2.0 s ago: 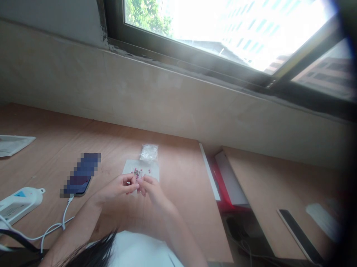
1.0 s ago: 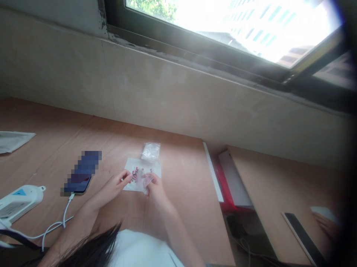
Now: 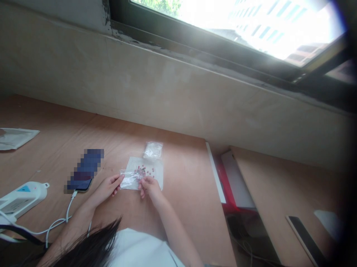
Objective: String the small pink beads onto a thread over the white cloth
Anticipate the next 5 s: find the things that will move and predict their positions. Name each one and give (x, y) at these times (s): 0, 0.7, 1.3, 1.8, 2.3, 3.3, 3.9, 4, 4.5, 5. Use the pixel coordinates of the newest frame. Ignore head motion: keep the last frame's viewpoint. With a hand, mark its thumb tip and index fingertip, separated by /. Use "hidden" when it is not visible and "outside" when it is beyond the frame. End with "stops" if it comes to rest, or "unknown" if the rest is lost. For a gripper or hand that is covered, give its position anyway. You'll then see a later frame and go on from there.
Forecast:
small clear zip bag: (136, 179) (141, 177) (145, 179) (146, 179) (146, 176) hidden hidden hidden hidden hidden
small clear zip bag: (128, 179) (131, 187) (144, 195) (144, 195) (144, 195) hidden hidden hidden hidden hidden
left hand: (126, 176)/(123, 185) (124, 176)/(122, 187) (142, 174)/(140, 182) (145, 174)/(142, 184) (144, 171)/(143, 180) (133, 162)/(132, 171) (132, 163)/(131, 172) (132, 164)/(131, 173) (133, 176)/(129, 178) (131, 180)/(128, 181)
right hand: (141, 179)/(142, 182) (146, 178)/(146, 177) (151, 177)/(152, 180) (152, 174)/(152, 179) (152, 170)/(153, 176) (157, 147)/(156, 143) (157, 151)/(155, 149) (161, 152)/(160, 150) (164, 181)/(164, 184) (164, 182)/(164, 184)

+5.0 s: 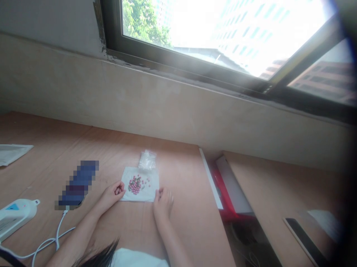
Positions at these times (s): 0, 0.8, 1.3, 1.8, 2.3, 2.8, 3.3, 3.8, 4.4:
small clear zip bag: hidden hidden hidden hidden hidden hidden (145, 164) (142, 176) (138, 191)
left hand: (126, 190)/(123, 191) (129, 188)/(125, 190) (126, 188)/(125, 192) (126, 188)/(125, 191) (126, 188)/(126, 191) (127, 188)/(125, 191) (127, 187)/(126, 191) (132, 183)/(135, 183) (138, 193)/(134, 198)
right hand: (159, 191)/(159, 193) (161, 192)/(159, 193) (160, 192)/(160, 192) (160, 191)/(159, 193) (161, 191)/(159, 193) (153, 176)/(153, 169) (153, 168)/(148, 168) (157, 173)/(155, 173) (137, 191)/(139, 197)

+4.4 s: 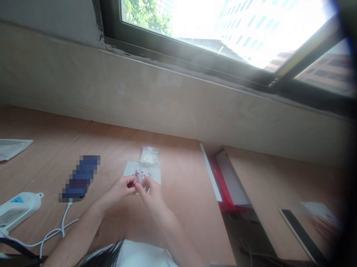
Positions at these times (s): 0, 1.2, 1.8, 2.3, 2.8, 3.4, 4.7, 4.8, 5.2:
small clear zip bag: (141, 185) (137, 184) (131, 181) (132, 181) (133, 179) (132, 180) (129, 182) (131, 181) (135, 180)
left hand: (140, 187)/(137, 191) (139, 194)/(145, 176) (135, 187)/(137, 174) (136, 186)/(138, 174) (138, 185)/(139, 173) (138, 185)/(138, 174) (135, 186)/(136, 174) (137, 186)/(137, 174) (140, 182)/(139, 169)
right hand: (139, 184)/(142, 190) (144, 182)/(144, 187) (154, 180)/(153, 180) (148, 176)/(147, 174) (146, 175)/(144, 174) (143, 174)/(142, 173) (146, 179)/(144, 179) (141, 179)/(139, 177) (142, 179)/(140, 180)

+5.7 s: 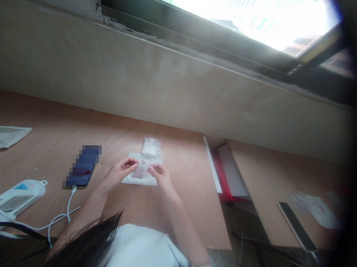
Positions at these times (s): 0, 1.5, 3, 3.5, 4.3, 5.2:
small clear zip bag: (142, 171) (146, 177) (173, 171) stops
small clear zip bag: hidden hidden (147, 164) (143, 176) (139, 173) (131, 169)
left hand: (139, 165)/(139, 165) (139, 165)/(141, 169) (139, 165)/(141, 169) (143, 171)/(139, 176) (135, 172)/(139, 166) (134, 172)/(137, 160)
right hand: (150, 167)/(150, 169) (150, 174)/(150, 176) (159, 162)/(158, 162) (142, 179)/(140, 180) (147, 176)/(147, 180) (150, 168)/(148, 167)

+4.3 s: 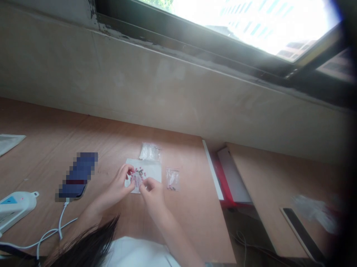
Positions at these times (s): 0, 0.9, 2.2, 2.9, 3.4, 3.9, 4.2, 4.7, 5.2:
small clear zip bag: (136, 182) (128, 177) (127, 176) (125, 175) (127, 176) (125, 177) (126, 176) (128, 177) (135, 182)
left hand: (131, 181)/(136, 175) (131, 180)/(134, 167) (130, 179)/(130, 170) (130, 178)/(129, 169) (131, 179)/(130, 170) (130, 179)/(129, 170) (130, 179)/(129, 170) (134, 180)/(132, 171) (132, 175)/(132, 177)
right hand: (144, 185)/(144, 189) (148, 175)/(146, 174) (145, 170)/(142, 170) (143, 168)/(140, 168) (138, 170)/(138, 170) (142, 173)/(142, 173) (144, 176)/(144, 174) (134, 175)/(134, 173) (145, 178)/(143, 174)

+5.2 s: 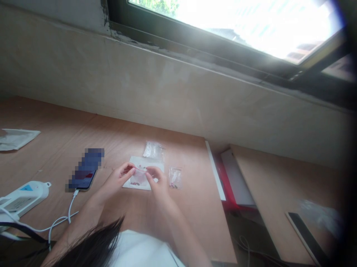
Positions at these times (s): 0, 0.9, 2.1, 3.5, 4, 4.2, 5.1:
small clear zip bag: (139, 177) (144, 178) (168, 171) (177, 175) stops
small clear zip bag: hidden hidden hidden (160, 152) (153, 165) (150, 171) (142, 175)
left hand: (136, 169)/(137, 171) (141, 175)/(141, 180) (132, 174)/(133, 177) (131, 176)/(133, 178) (134, 172)/(138, 172) (141, 174)/(143, 176) (142, 179)/(140, 185)
right hand: (148, 173)/(147, 170) (148, 174)/(149, 177) (170, 169)/(169, 172) (161, 159)/(157, 157) (165, 163)/(161, 164) (160, 170)/(157, 171) (144, 177)/(144, 183)

